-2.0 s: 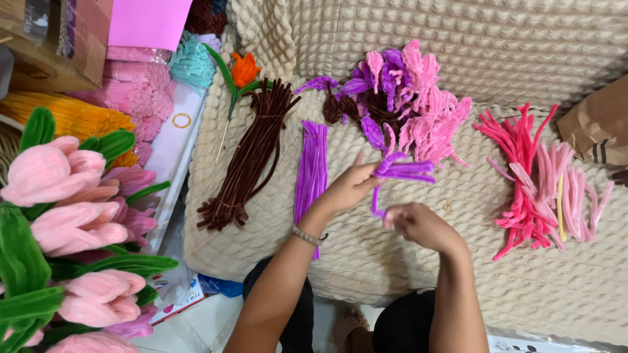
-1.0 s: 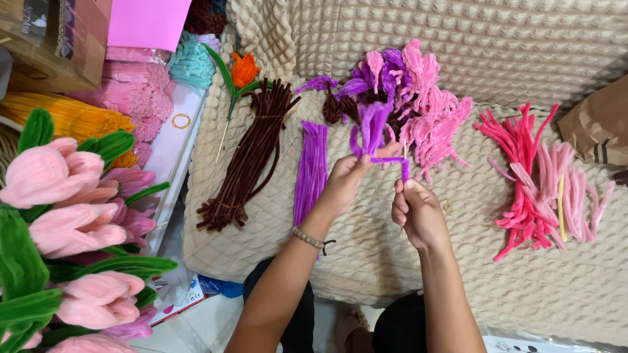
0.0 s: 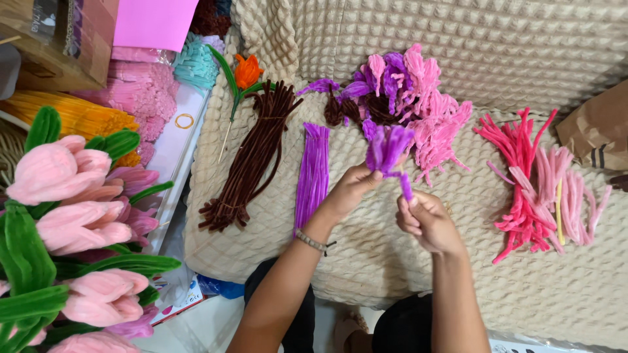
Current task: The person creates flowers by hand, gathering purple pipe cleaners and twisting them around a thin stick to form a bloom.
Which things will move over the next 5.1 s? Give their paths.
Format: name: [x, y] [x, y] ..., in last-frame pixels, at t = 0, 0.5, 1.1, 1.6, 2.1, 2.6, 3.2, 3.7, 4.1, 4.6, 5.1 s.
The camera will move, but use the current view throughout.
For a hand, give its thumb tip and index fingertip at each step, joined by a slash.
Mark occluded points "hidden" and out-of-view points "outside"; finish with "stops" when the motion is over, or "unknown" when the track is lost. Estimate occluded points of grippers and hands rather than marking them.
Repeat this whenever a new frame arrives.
purple pipe cleaner petal: [388, 152] [395, 161] [394, 158] [384, 166] [387, 177] [375, 155] [396, 166] [412, 172] [400, 190] [402, 220] [406, 168]
thin wooden stick: [407, 195] [397, 211] [391, 196] [410, 194] [415, 194] [426, 188] [447, 215] stops
left hand: [392, 171]/[398, 185] [389, 176]/[390, 187] [381, 172]/[385, 178] [373, 176]/[371, 182] [375, 182]/[375, 190] [366, 176]/[350, 190] [383, 185]/[379, 198] [397, 194]/[391, 208] [383, 203]/[376, 210] [380, 228]/[379, 241] [391, 189]/[394, 201]
right hand: [408, 197]/[402, 212] [397, 210]/[405, 231] [399, 197]/[400, 219] [402, 196]/[400, 191] [410, 194]/[410, 192] [434, 190]/[433, 185] [405, 169]/[399, 176] [456, 161]/[454, 168] [398, 177]/[399, 177] [430, 168]/[436, 177] [428, 167]/[410, 169]

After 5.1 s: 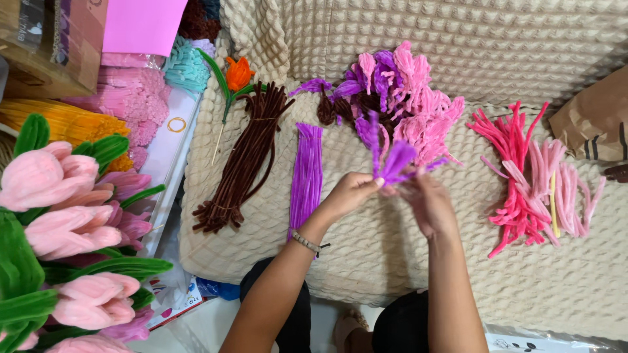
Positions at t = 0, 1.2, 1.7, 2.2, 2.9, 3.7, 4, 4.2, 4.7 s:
purple pipe cleaner petal: [395, 165] [402, 185] [390, 178] [380, 180] [364, 184] [373, 186] [373, 187] [374, 186] [368, 186]
left hand: [382, 186]/[385, 198] [389, 200]/[390, 200] [375, 175]/[374, 163] [372, 165]/[371, 154] [366, 170]/[367, 156] [375, 180]/[380, 162] [372, 177]/[380, 159] [369, 182]/[378, 161] [365, 179]/[378, 161]
right hand: [417, 163]/[400, 166] [379, 175]/[381, 180] [407, 172]/[406, 167] [385, 181]/[380, 176] [379, 195]/[376, 187] [373, 199]/[367, 202] [370, 202]/[365, 202] [375, 202]/[370, 203] [372, 195]/[362, 200]

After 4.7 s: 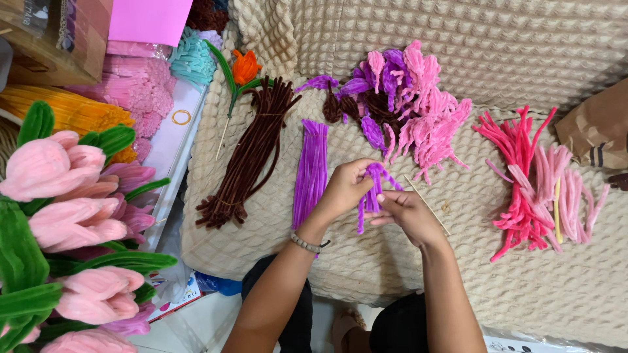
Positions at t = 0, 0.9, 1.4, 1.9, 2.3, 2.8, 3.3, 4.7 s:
purple pipe cleaner petal: [374, 187] [374, 190] [378, 192] [381, 190] [381, 182] [383, 167] stops
left hand: [371, 180]/[385, 162] [374, 189]/[380, 172] [380, 190]/[381, 178] [380, 189]/[381, 178] [373, 180]/[374, 169] [374, 169]/[368, 158] [373, 170]/[368, 157] [371, 177]/[372, 166]
right hand: [377, 197]/[367, 201] [379, 202]/[378, 196] [378, 206]/[381, 197] [377, 209]/[380, 206] [377, 200]/[382, 191] [390, 180]/[388, 188] [394, 182]/[389, 189] [394, 189]/[395, 185]

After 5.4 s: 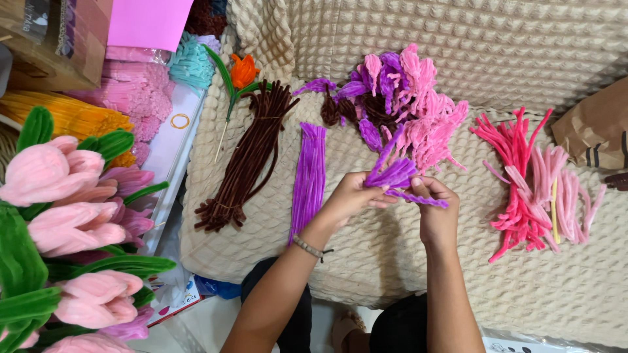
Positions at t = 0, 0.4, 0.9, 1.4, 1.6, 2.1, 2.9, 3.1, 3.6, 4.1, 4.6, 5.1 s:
purple pipe cleaner petal: [392, 176] [393, 178] [396, 186] [400, 189] [397, 176] [398, 185] [384, 209] [384, 220] [411, 188] [374, 181] [366, 179] [380, 169]
left hand: [390, 188]/[392, 180] [384, 185]/[390, 178] [387, 176]/[393, 187] [396, 196]/[398, 200] [390, 184]/[392, 186] [404, 203]/[407, 197] [394, 215]/[394, 228] [396, 232]/[394, 245] [388, 183]/[397, 164] [368, 159]/[382, 131] [374, 164]/[375, 135] [404, 183]/[402, 168]
right hand: [414, 178]/[409, 177] [407, 182]/[403, 189] [407, 182]/[406, 174] [412, 180]/[408, 180] [436, 169]/[420, 171] [415, 179]/[399, 196] [393, 187]/[376, 203] [383, 195]/[361, 209] [445, 172]/[425, 179] [423, 179]/[411, 169] [367, 200]/[378, 175] [386, 191]/[386, 188]

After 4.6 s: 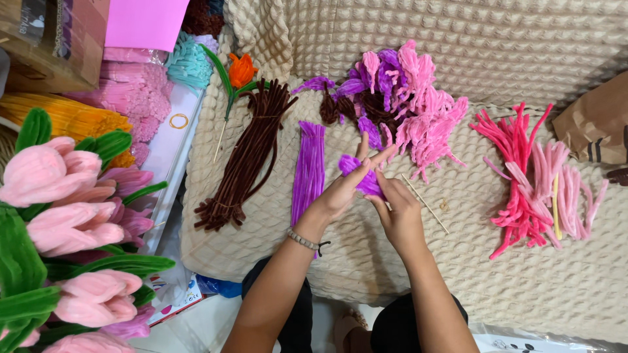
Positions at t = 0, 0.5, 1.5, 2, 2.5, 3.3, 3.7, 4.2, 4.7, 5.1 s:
purple pipe cleaner petal: [363, 176] [377, 166] [362, 165] [348, 170] [367, 173] [376, 175] [376, 181] [386, 205] [378, 198] [390, 191]
left hand: [370, 161]/[372, 132] [400, 179]/[399, 165] [381, 166]/[378, 161] [368, 165]/[362, 169] [386, 174]/[383, 171] [395, 188]/[394, 189] [391, 192]/[400, 165] [383, 210]/[381, 221] [384, 192]/[386, 208] [379, 195]/[383, 196]
right hand: [365, 197]/[375, 173] [383, 188]/[384, 185] [376, 189]/[386, 173] [368, 187]/[372, 180] [382, 189]/[386, 204] [394, 196]/[384, 208] [391, 200]/[386, 210] [394, 210]/[391, 213] [391, 192]/[392, 195] [392, 199]/[389, 207]

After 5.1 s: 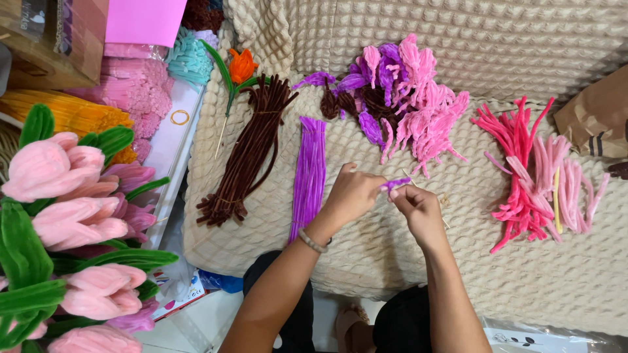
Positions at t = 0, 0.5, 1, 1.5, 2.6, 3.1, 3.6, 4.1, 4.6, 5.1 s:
purple pipe cleaner petal: [391, 185] [364, 196] [370, 202] [371, 200] [370, 154] [374, 156] [375, 158] [380, 161] [380, 173] [377, 177]
left hand: [379, 189]/[383, 190] [382, 189]/[379, 196] [379, 210]/[377, 217] [380, 209]/[376, 216] [381, 158]/[383, 174] [386, 174]/[383, 166] [386, 175]/[387, 166] [390, 170]/[389, 172] [386, 180]/[383, 166] [385, 176]/[388, 171]
right hand: [392, 192]/[389, 201] [387, 195]/[376, 185] [389, 211]/[390, 212] [381, 206]/[384, 214] [379, 177]/[372, 183] [384, 179]/[380, 179] [388, 184]/[375, 196] [378, 185]/[372, 188] [375, 189]/[370, 199] [377, 192]/[374, 203]

